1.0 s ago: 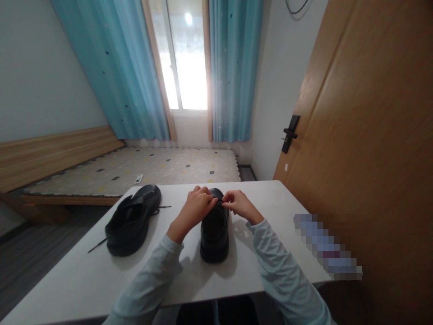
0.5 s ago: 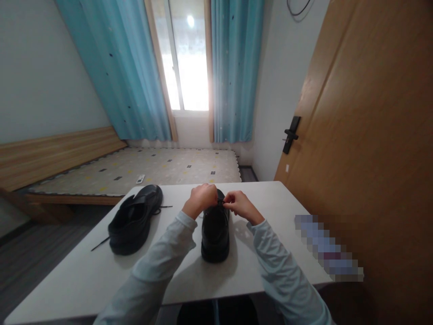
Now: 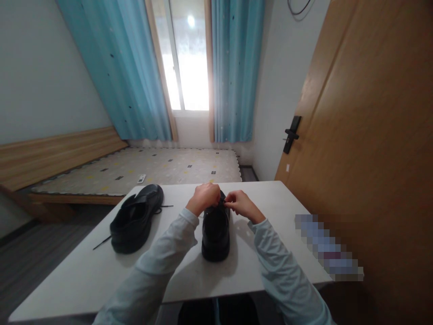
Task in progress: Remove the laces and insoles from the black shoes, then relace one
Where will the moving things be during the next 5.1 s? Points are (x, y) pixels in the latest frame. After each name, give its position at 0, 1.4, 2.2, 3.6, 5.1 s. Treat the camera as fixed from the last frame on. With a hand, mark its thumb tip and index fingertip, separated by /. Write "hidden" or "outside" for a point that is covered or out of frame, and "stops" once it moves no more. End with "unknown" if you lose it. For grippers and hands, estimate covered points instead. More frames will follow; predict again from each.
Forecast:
black shoelace: (221, 200) (196, 188) (204, 186) (203, 197) (210, 203)
left hand: (214, 203)/(216, 202) (183, 178)/(181, 182) (202, 197)/(198, 198) (209, 208)/(203, 210) (214, 207)/(214, 201)

